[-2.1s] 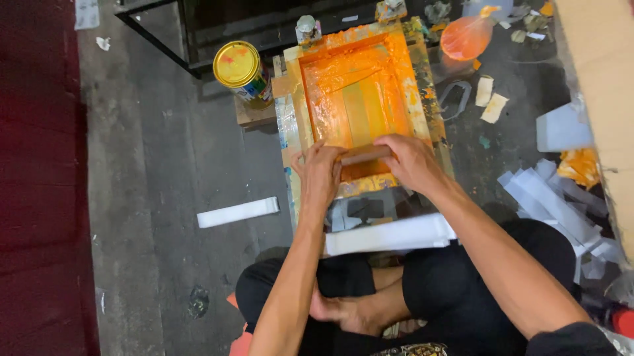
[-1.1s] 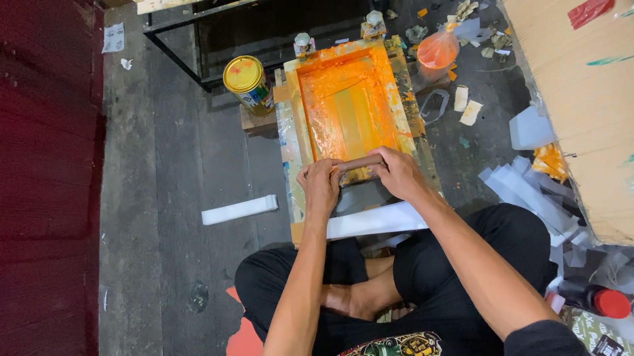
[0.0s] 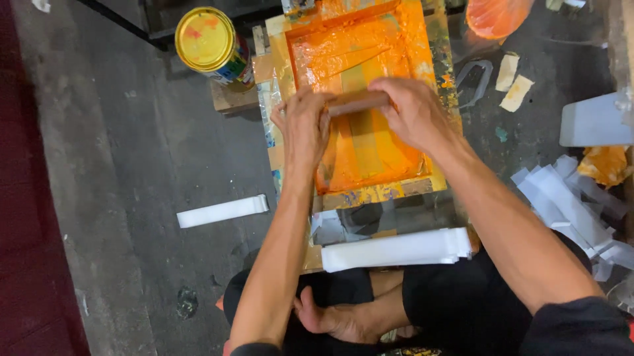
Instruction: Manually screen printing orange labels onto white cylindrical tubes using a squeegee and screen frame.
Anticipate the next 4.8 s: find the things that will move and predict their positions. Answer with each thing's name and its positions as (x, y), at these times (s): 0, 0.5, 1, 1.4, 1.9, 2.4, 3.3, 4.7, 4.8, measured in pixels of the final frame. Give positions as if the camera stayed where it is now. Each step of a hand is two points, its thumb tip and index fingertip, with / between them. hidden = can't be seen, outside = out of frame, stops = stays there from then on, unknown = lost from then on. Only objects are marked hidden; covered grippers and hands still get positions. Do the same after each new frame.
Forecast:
wooden squeegee: (358, 103) (378, 195) (381, 212) (379, 201) (363, 146) (355, 97) (386, 215) (357, 101) (359, 104)
left hand: (325, 112)/(336, 97) (349, 201)/(355, 192) (358, 216)/(364, 212) (356, 208)/(360, 202) (330, 153)/(338, 142) (324, 111)/(331, 94) (360, 218)/(366, 213) (326, 116)/(333, 94) (328, 117)/(335, 97)
right hand: (381, 105)/(370, 89) (404, 201)/(395, 192) (405, 216)/(398, 204) (401, 207)/(395, 192) (384, 148)/(378, 134) (381, 100)/(371, 85) (408, 221)/(403, 210) (382, 104)/(374, 87) (385, 107)/(375, 89)

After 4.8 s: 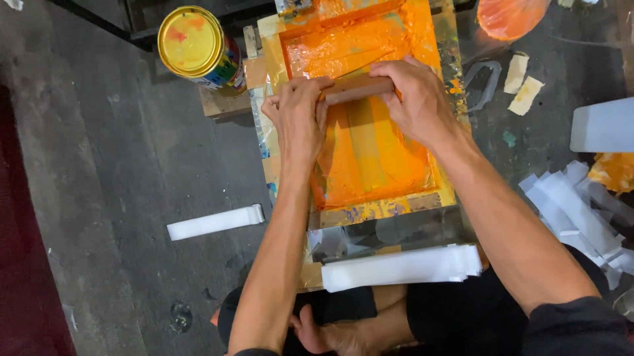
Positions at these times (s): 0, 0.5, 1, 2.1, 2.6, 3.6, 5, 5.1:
wooden squeegee: (358, 89) (379, 179) (386, 208) (369, 160) (353, 95) (383, 216) (350, 102) (355, 115)
left hand: (325, 103)/(332, 81) (347, 186)/(356, 173) (359, 214)/(364, 208) (340, 164)/(344, 154) (324, 105)/(328, 87) (355, 221)/(365, 212) (320, 111)/(328, 94) (323, 123)/(333, 108)
right hand: (386, 92)/(375, 72) (407, 180)/(393, 167) (407, 215)/(404, 204) (393, 159)/(381, 145) (379, 101)/(368, 80) (405, 221)/(402, 214) (370, 108)/(363, 89) (373, 118)/(364, 103)

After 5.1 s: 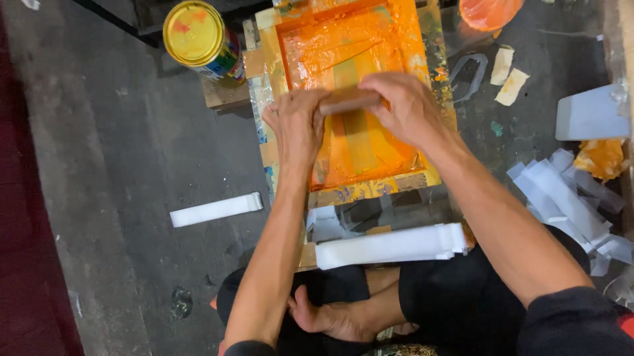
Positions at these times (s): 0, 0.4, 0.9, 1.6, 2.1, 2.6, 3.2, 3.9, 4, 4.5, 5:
wooden squeegee: (350, 101) (370, 185) (381, 210) (368, 185) (342, 84) (361, 153) (377, 203) (380, 203) (380, 200) (349, 104) (356, 123)
left hand: (319, 109)/(329, 93) (340, 190)/(350, 181) (349, 216)/(361, 205) (338, 189)/(348, 177) (315, 98)/(320, 80) (330, 156)/(343, 145) (347, 211)/(358, 197) (349, 204)/(358, 204) (349, 200)/(355, 198) (320, 120)/(328, 100) (326, 129)/(335, 115)
right hand: (368, 104)/(359, 88) (397, 186)/(385, 177) (402, 218)/(399, 208) (389, 189)/(385, 177) (361, 87)/(355, 71) (382, 150)/(369, 144) (402, 212)/(400, 205) (395, 204)/(396, 197) (392, 200)/(394, 194) (369, 105)/(360, 94) (376, 120)/(364, 111)

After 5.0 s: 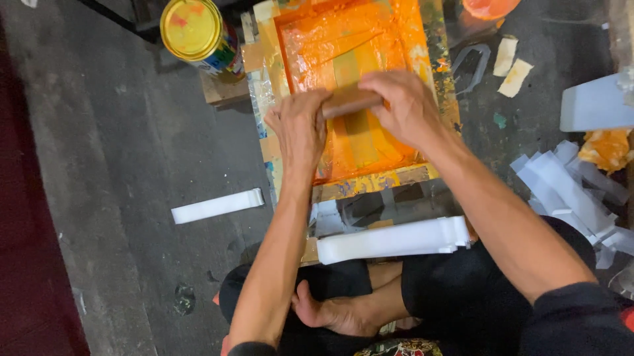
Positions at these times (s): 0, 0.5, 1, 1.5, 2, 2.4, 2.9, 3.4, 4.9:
wooden squeegee: (352, 102) (373, 176) (376, 188) (374, 190) (351, 109) (344, 72) (367, 168) (374, 187) (341, 71)
left hand: (321, 109)/(331, 94) (345, 184)/(357, 177) (347, 197)/(361, 190) (343, 194)/(357, 183) (321, 118)/(334, 104) (316, 81)/(322, 64) (338, 173)/(350, 162) (350, 196)/(357, 190) (315, 80)/(319, 62)
right hand: (372, 100)/(360, 89) (396, 179)/(390, 176) (397, 193)/(393, 184) (391, 189)/(387, 180) (369, 105)/(361, 97) (372, 75)/(357, 57) (391, 165)/(379, 159) (393, 193)/(398, 195) (369, 74)/(353, 55)

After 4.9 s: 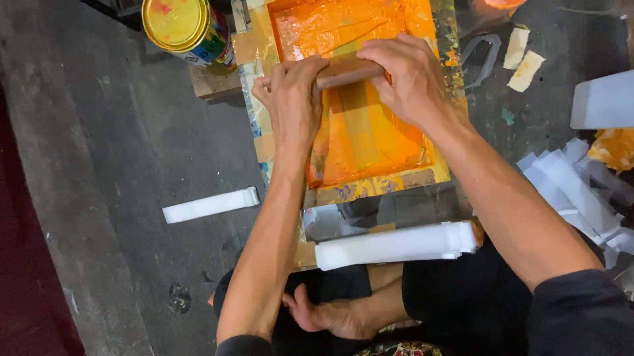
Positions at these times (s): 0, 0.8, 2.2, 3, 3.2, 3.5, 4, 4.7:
wooden squeegee: (350, 72) (379, 195) (356, 105) (373, 172) (382, 193) (388, 210) (386, 210) (358, 95)
left hand: (321, 82)/(326, 63) (352, 203)/(362, 194) (323, 115)/(336, 100) (342, 175)/(354, 165) (351, 199)/(361, 187) (355, 214)/(366, 203) (360, 216)/(367, 210) (329, 106)/(335, 89)
right hand: (380, 76)/(363, 55) (404, 198)/(398, 194) (381, 100)/(368, 84) (405, 166)/(389, 162) (410, 199)/(410, 200) (413, 217)/(421, 220) (411, 215)/(412, 220) (390, 90)/(370, 78)

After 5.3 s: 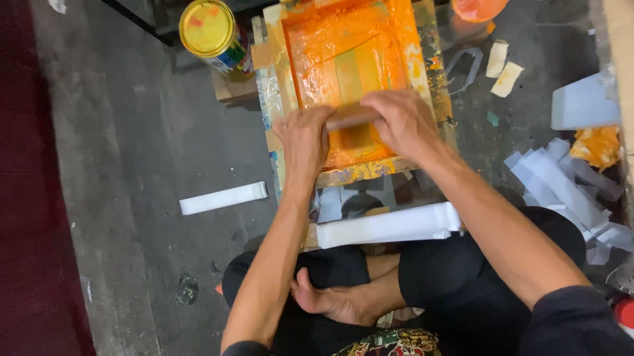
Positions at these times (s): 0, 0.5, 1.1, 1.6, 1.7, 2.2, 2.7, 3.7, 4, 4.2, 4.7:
wooden squeegee: (352, 117) (369, 180) (369, 185) (355, 131) (351, 112) (340, 77) (364, 167) (367, 187) (362, 163) (355, 126) (343, 77)
left hand: (323, 121)/(337, 111) (341, 188)/(351, 177) (345, 195)/(354, 190) (327, 140)/(341, 128) (322, 122)/(334, 108) (313, 85)/(320, 68) (337, 171)/(349, 159) (344, 194)/(353, 189) (335, 171)/(347, 160) (328, 135)/(338, 122) (316, 85)/(322, 67)
right hand: (379, 114)/(360, 105) (397, 183)/(397, 186) (391, 185)/(394, 190) (380, 126)/(373, 128) (377, 107)/(362, 104) (371, 76)/(352, 61) (391, 166)/(376, 158) (391, 188)/(388, 187) (388, 160)/(380, 160) (381, 121)/(363, 115) (375, 75)/(354, 61)

